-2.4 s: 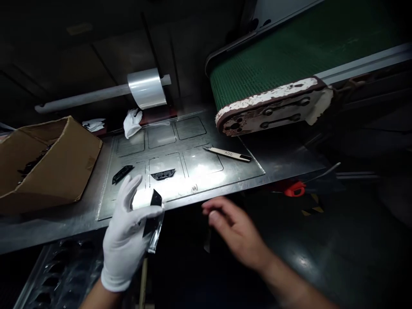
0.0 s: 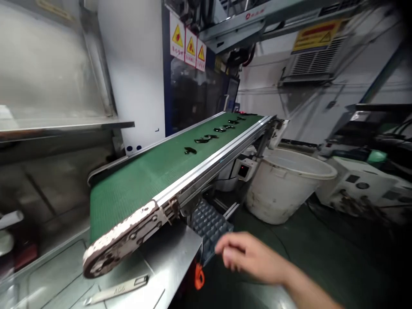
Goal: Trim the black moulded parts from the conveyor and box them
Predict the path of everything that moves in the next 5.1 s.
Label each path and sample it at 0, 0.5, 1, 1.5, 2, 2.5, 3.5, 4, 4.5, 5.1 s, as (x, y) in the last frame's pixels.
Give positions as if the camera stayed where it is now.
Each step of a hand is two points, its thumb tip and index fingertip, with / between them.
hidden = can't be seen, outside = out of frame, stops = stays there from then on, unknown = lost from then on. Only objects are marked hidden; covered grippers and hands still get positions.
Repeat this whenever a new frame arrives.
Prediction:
cream utility knife: (118, 290) (118, 290) (118, 290) (118, 290) (118, 290) (118, 290) (118, 290) (118, 290) (103, 294) hidden
small black plastic sprue: (187, 154) (145, 230) hidden hidden hidden hidden hidden hidden hidden hidden
right hand: (218, 252)/(214, 256) (175, 159)/(178, 154) unknown

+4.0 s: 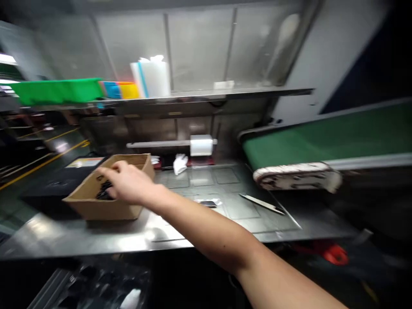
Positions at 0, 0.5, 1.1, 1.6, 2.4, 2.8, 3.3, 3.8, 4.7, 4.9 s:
cream utility knife: (262, 203) (256, 202) (239, 276) (241, 288) outside (239, 295) outside (240, 272) (237, 279) (235, 281)
black moulded part: hidden hidden (240, 275) (244, 281) (240, 281) (243, 280) (240, 282) (244, 286) (236, 278) (235, 284)
right hand: (113, 190)/(105, 172) (260, 204)/(257, 201) (256, 279)/(239, 267) (254, 284)/(248, 290) (258, 306)/(239, 293) (252, 291)/(247, 298) (262, 301)/(242, 288) (254, 271)/(238, 260) (254, 277)/(248, 279) (255, 282)/(251, 286)

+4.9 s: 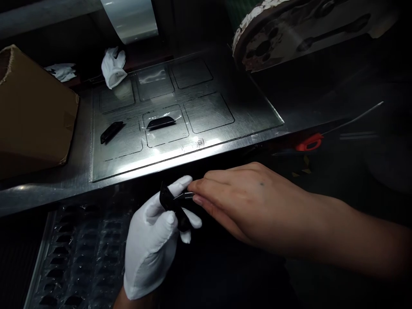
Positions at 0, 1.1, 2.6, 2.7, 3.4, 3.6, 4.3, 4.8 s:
cream utility knife: (190, 195) (198, 204) (248, 110) stops
orange air blow gun: (309, 142) (309, 142) outside outside (254, 212) (303, 211) (316, 140) (316, 140)
black moulded part: (174, 209) (168, 196) (203, 179) (201, 182) (200, 197) (190, 188) (187, 172) (146, 152)
left hand: (171, 205)/(183, 183) (164, 193)/(165, 178) (206, 180)/(204, 177) (203, 183)/(203, 180) (198, 195)/(196, 192) (196, 190)/(194, 185) (182, 179)/(175, 162) (154, 157)/(151, 146)
right hand: (203, 200)/(200, 201) (212, 205)/(212, 209) outside/(369, 157) unknown

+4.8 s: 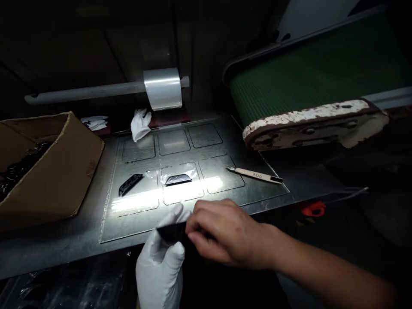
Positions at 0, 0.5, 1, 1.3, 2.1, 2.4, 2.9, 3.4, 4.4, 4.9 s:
cream utility knife: (256, 175) (254, 174) (252, 174) (266, 174) (178, 185) (189, 187) (240, 163) (247, 167) stops
black moulded part: (178, 179) (178, 179) (182, 179) (185, 191) (177, 199) (182, 198) (187, 197) (197, 290) outside hidden
black moulded part: (175, 233) (170, 167) (178, 180) stops
left hand: (180, 235)/(172, 212) (159, 207)/(142, 189) (175, 180)/(180, 181) (177, 193)/(180, 190) (159, 193)/(163, 188) (164, 192)/(167, 191) (181, 200)/(188, 198) (179, 278)/(186, 266) outside (117, 280)/(119, 262)
right hand: (193, 229)/(192, 231) (179, 166)/(183, 167) (261, 178)/(258, 169) (274, 181)/(268, 175) (183, 188)/(182, 186) (197, 186)/(199, 188) (253, 169)/(244, 159) outside/(196, 287) (196, 278)/(194, 266) (217, 248)/(214, 249)

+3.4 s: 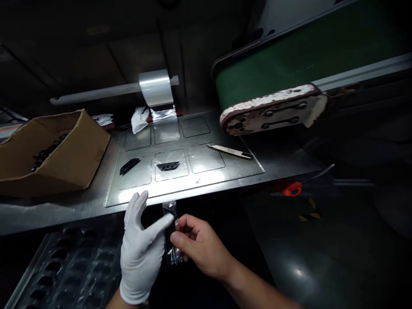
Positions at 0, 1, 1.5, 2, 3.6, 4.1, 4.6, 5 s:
black moulded part: (172, 236) outside hidden hidden hidden hidden hidden hidden
black moulded part: (168, 166) (168, 166) (168, 166) (171, 165) hidden hidden (165, 181) (165, 181)
black moulded part: hidden hidden hidden hidden outside outside (213, 181) (169, 236)
small black plastic sprue: hidden hidden hidden hidden hidden hidden (227, 177) (178, 226)
left hand: (159, 228)/(162, 215) outside (115, 232)/(117, 220) (167, 163)/(173, 167) unknown
right hand: (166, 241)/(173, 236) (184, 248)/(185, 242) (205, 226)/(203, 228) (216, 221)/(212, 224) outside outside (214, 169)/(218, 175) (179, 219)/(185, 223)

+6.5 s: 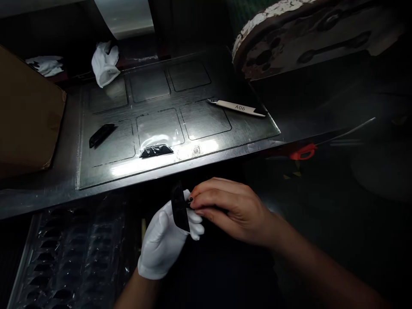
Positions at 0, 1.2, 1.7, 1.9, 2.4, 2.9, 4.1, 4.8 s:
cream utility knife: (237, 107) (237, 107) (237, 107) (237, 107) (203, 191) (189, 207) (238, 136) (198, 192)
black moulded part: (180, 208) (58, 252) (103, 236) (121, 229) (166, 212) (176, 223) (168, 220) (187, 222)
left hand: (166, 206)/(190, 199) (70, 227)/(112, 207) unknown
right hand: (200, 215)/(191, 209) (128, 212)/(117, 214) outside (196, 118)/(192, 113) (210, 198)/(194, 197) (197, 217)/(188, 217) (244, 147)/(227, 132) (209, 196)/(191, 185)

